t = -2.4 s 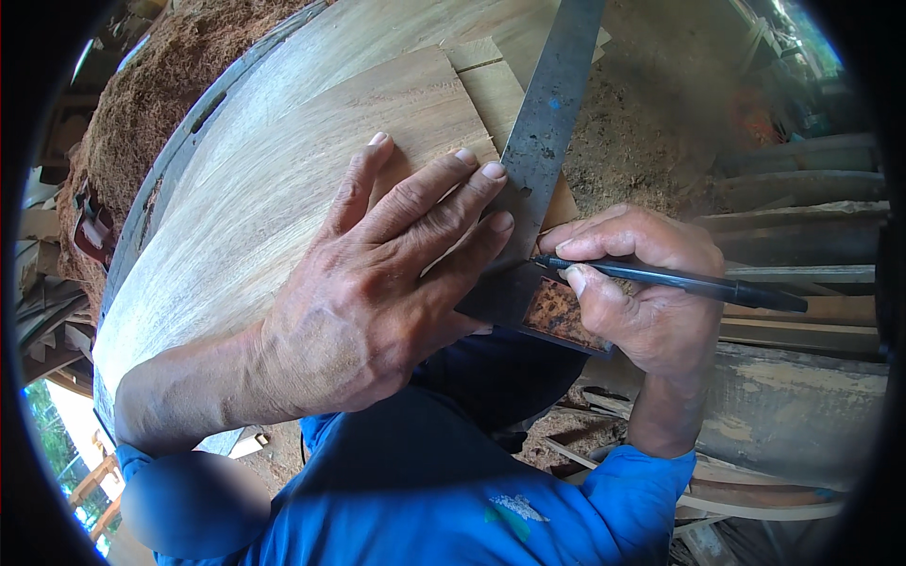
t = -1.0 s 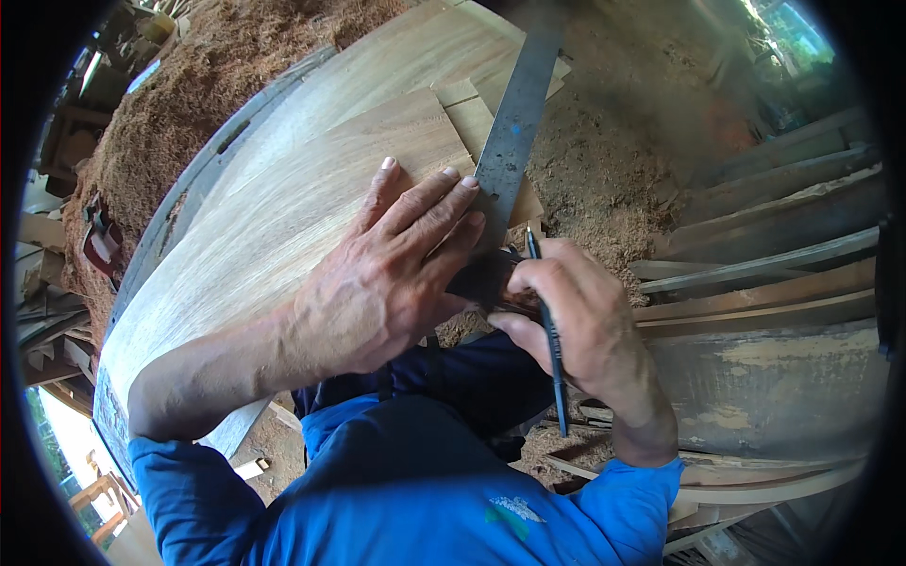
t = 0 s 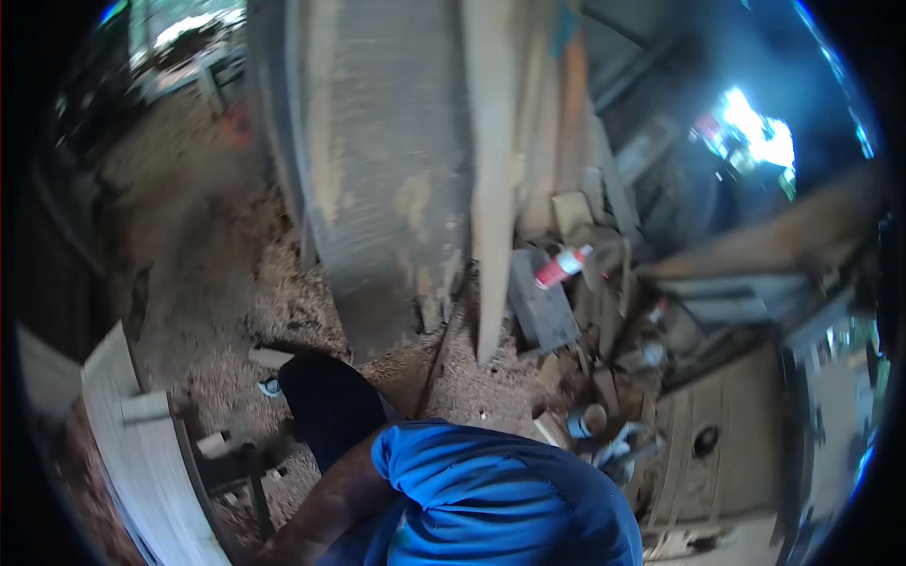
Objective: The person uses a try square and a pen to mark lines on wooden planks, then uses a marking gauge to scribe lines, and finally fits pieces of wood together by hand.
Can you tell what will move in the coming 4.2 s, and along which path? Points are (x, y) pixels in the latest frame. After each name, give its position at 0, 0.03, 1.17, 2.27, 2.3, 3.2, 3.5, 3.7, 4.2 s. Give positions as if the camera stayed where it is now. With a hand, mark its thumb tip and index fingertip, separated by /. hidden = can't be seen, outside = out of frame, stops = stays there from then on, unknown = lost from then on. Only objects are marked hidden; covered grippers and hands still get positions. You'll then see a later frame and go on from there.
left hand: outside/(233, 565) (234, 554)/(220, 548) outside outside outside outside stops

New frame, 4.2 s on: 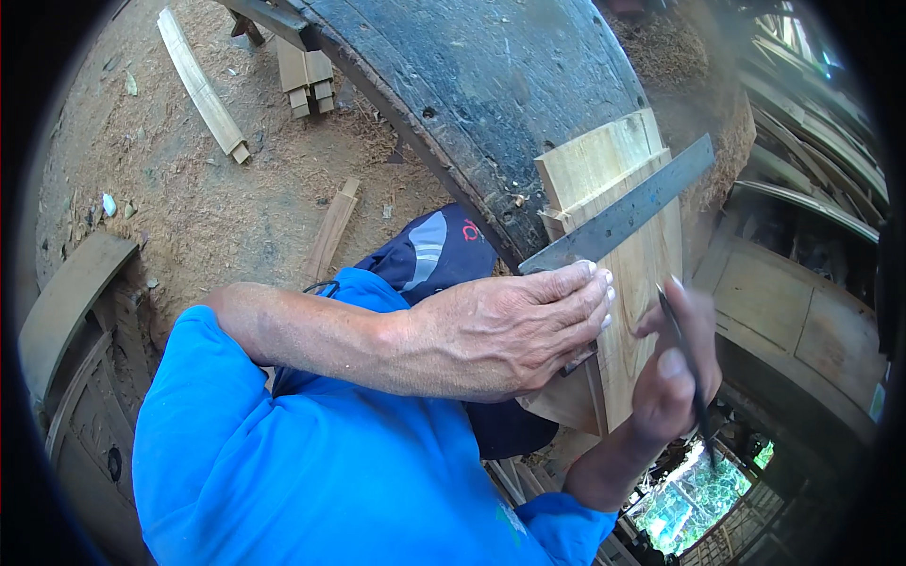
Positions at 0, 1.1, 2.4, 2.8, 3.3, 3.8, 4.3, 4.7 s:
metal try square: (592, 235) (572, 249) (626, 256) (590, 236) (586, 219) (588, 215) (587, 218) (588, 202)
black pen: (691, 371) (678, 211) (680, 424) (574, 340) (588, 333) (615, 331) (688, 239) (699, 225)
left hand: (544, 345)/(599, 308) (537, 347)/(593, 309) (587, 413)/(640, 357) (503, 251)/(502, 196) (555, 289)/(562, 283) (566, 282)/(565, 293) (569, 278)/(565, 290) (571, 280)/(577, 284)
right hand: (664, 360)/(665, 288) (618, 214)/(608, 209) (647, 393)/(666, 351) (547, 321)/(568, 286) (556, 304)/(581, 271) (587, 305)/(613, 266) (637, 222)/(628, 182) (629, 221)/(622, 204)

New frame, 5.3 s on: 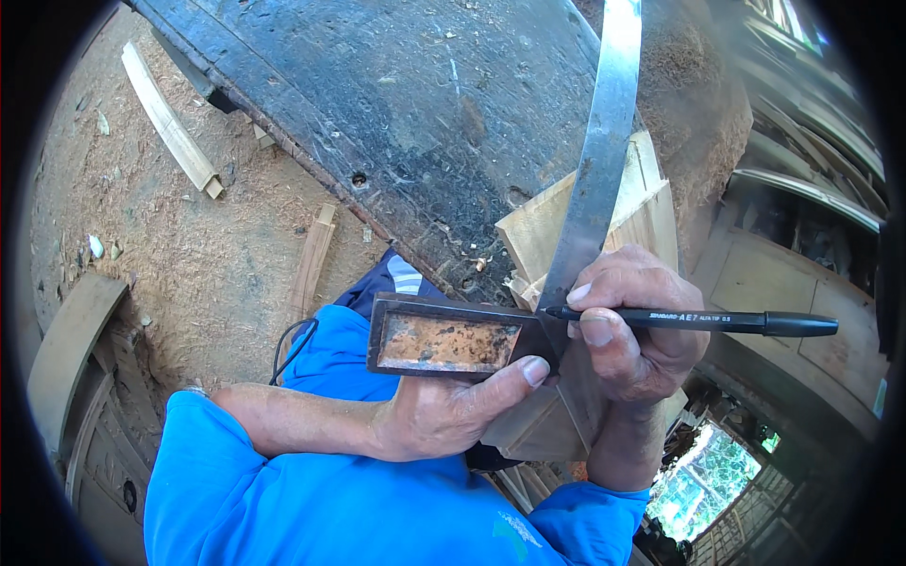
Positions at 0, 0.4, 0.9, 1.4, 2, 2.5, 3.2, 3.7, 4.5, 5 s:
black pen: (691, 321) (692, 322) (693, 319) (692, 314) (688, 325) (688, 332) stops
left hand: (538, 366)/(536, 360) (538, 373)/(531, 339) (537, 383)/(550, 345) (504, 403)/(543, 362) (523, 389)/(552, 333) (525, 384)/(552, 339) (519, 391)/(551, 341) (534, 390)/(554, 341) (537, 390)/(553, 344) (541, 384)/(551, 348)
right hand: (579, 309)/(588, 299) (575, 310)/(588, 298) (566, 308)/(579, 301) (572, 311)/(586, 300) (566, 318)/(582, 299) (560, 327)/(581, 302) (556, 326)/(576, 302) (570, 315)/(588, 293) (568, 323)/(584, 296) (570, 312)/(587, 290)

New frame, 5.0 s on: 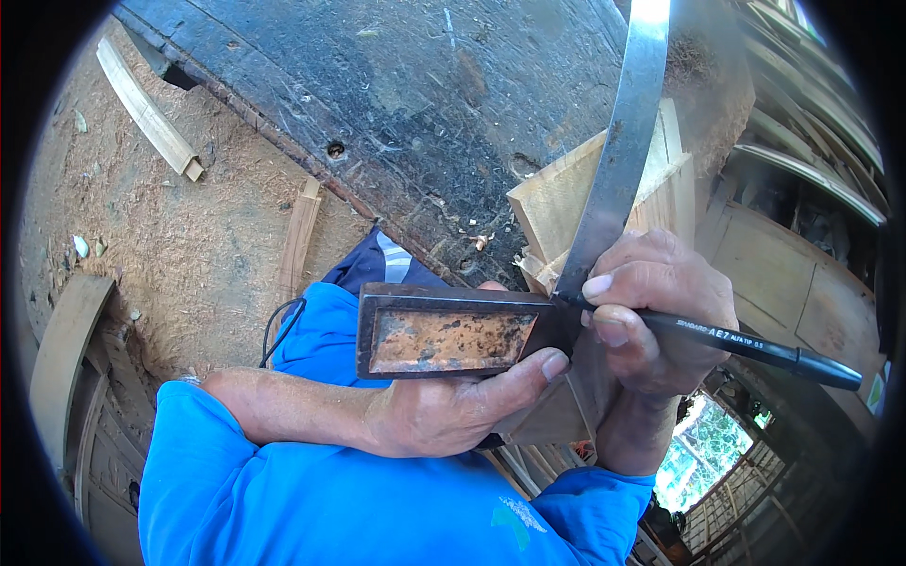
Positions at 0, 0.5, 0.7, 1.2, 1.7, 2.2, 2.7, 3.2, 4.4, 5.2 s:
metal try square: (590, 248) (337, 99) (258, 37) (326, 23) outside stops
black pen: (715, 337) (788, 376) (689, 402) (644, 420) (607, 450) (617, 432) (655, 401) (654, 397) hidden (655, 407)
stack of wide wooden planks: (654, 216) (654, 216) (654, 216) (609, 309) (579, 294) (608, 367) (619, 368) (619, 359) (641, 300) (638, 323)
left hand: (547, 374)/(558, 336) (329, 180)/(353, 177) (213, 47)/(256, 61) (229, 59)/(286, 146) (602, 180)/(593, 87) (561, 182)/(567, 68) (517, 377)/(528, 276) (545, 380)/(541, 296) (627, 184)/(551, 139) (576, 145)/(536, 116)
right hand: (584, 302)/(605, 276) (776, 349)/(775, 279) (695, 362)/(710, 339) (652, 398)/(665, 399) (618, 437)/(623, 443) (635, 429)/(633, 430) (666, 394)/(664, 397) (665, 390)/(661, 388) (664, 389)/(657, 385) (662, 397)/(650, 391)

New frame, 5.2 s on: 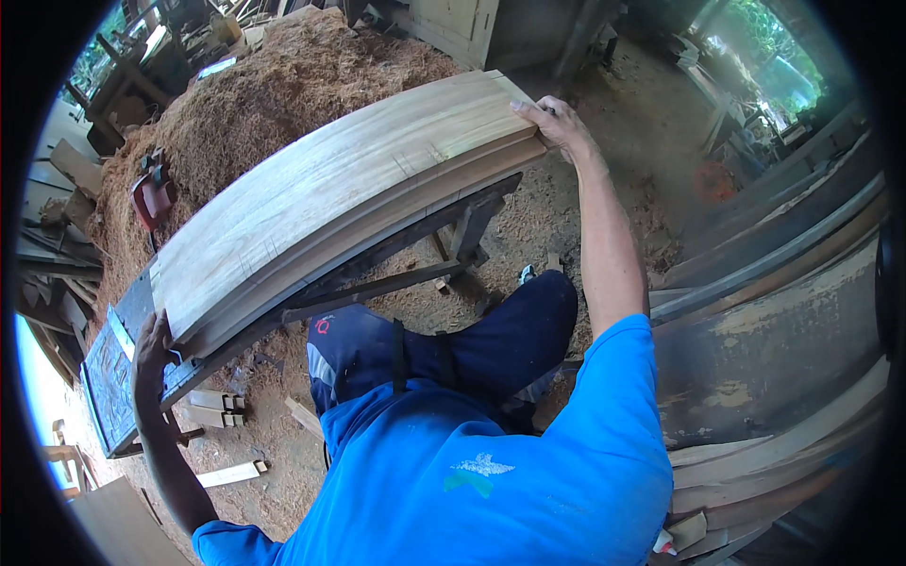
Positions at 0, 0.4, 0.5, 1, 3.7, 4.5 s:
black pen: (548, 110) (564, 118) (560, 108) (436, 124) hidden hidden
stack of wide wooden planks: (340, 191) (332, 197) (322, 202) (303, 210) (287, 213) (358, 183)
left hand: (161, 318)/(170, 319) (163, 320)/(176, 321) (176, 321)/(178, 345) (247, 205)/(233, 205) (200, 323)/(204, 318) (200, 218)/(202, 239)
right hand: (513, 107)/(533, 118) (532, 113)/(542, 127) (538, 103)/(547, 117) (390, 108)/(398, 90) (531, 87)/(535, 88) (585, 125)/(584, 126)

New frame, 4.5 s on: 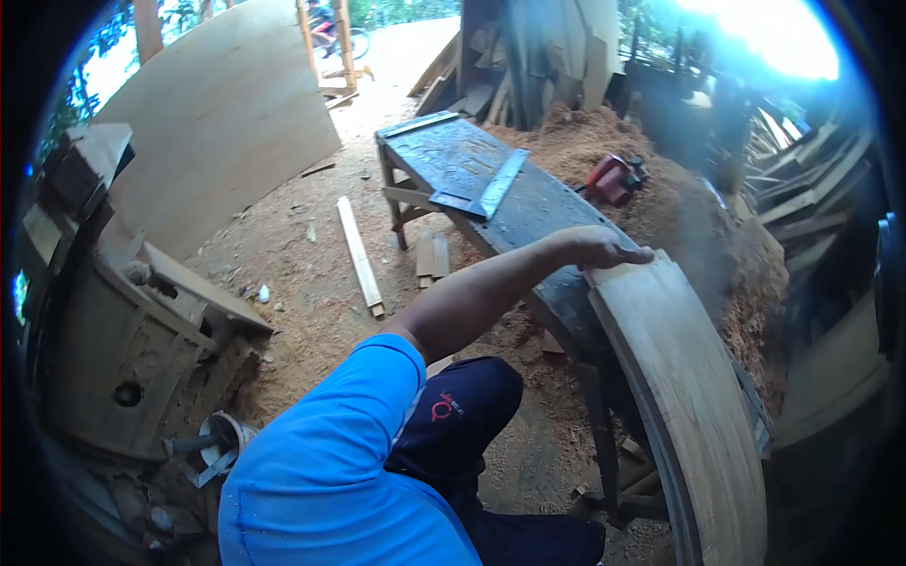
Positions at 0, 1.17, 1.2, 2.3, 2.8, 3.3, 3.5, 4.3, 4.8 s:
black pen: hidden hidden hidden (528, 450) (439, 425) (470, 410) (484, 403) (514, 469) (668, 466)
stack of wide wooden planks: (694, 403) (459, 400) (451, 402) (379, 334) (367, 306) (345, 261) stops
narrow wooden rail with tenon: (447, 368) (447, 368) (447, 368) (447, 368) (447, 368) (447, 368) (407, 375) (315, 334) (335, 331)
left hand: (650, 261)/(619, 259) (406, 326)/(392, 343) (402, 328)/(392, 346) (331, 323)/(314, 324) (351, 356)/(352, 369) (327, 318)/(321, 312) (410, 421)/(401, 392) (318, 316)/(294, 304) (453, 241)/(471, 193)
right hand: (755, 561)/(750, 562) outside outside (511, 431)/(513, 443) (424, 403)/(424, 413) (372, 384)/(363, 397) (460, 384)/(452, 392) (497, 456)/(505, 451) (663, 434)/(697, 413)

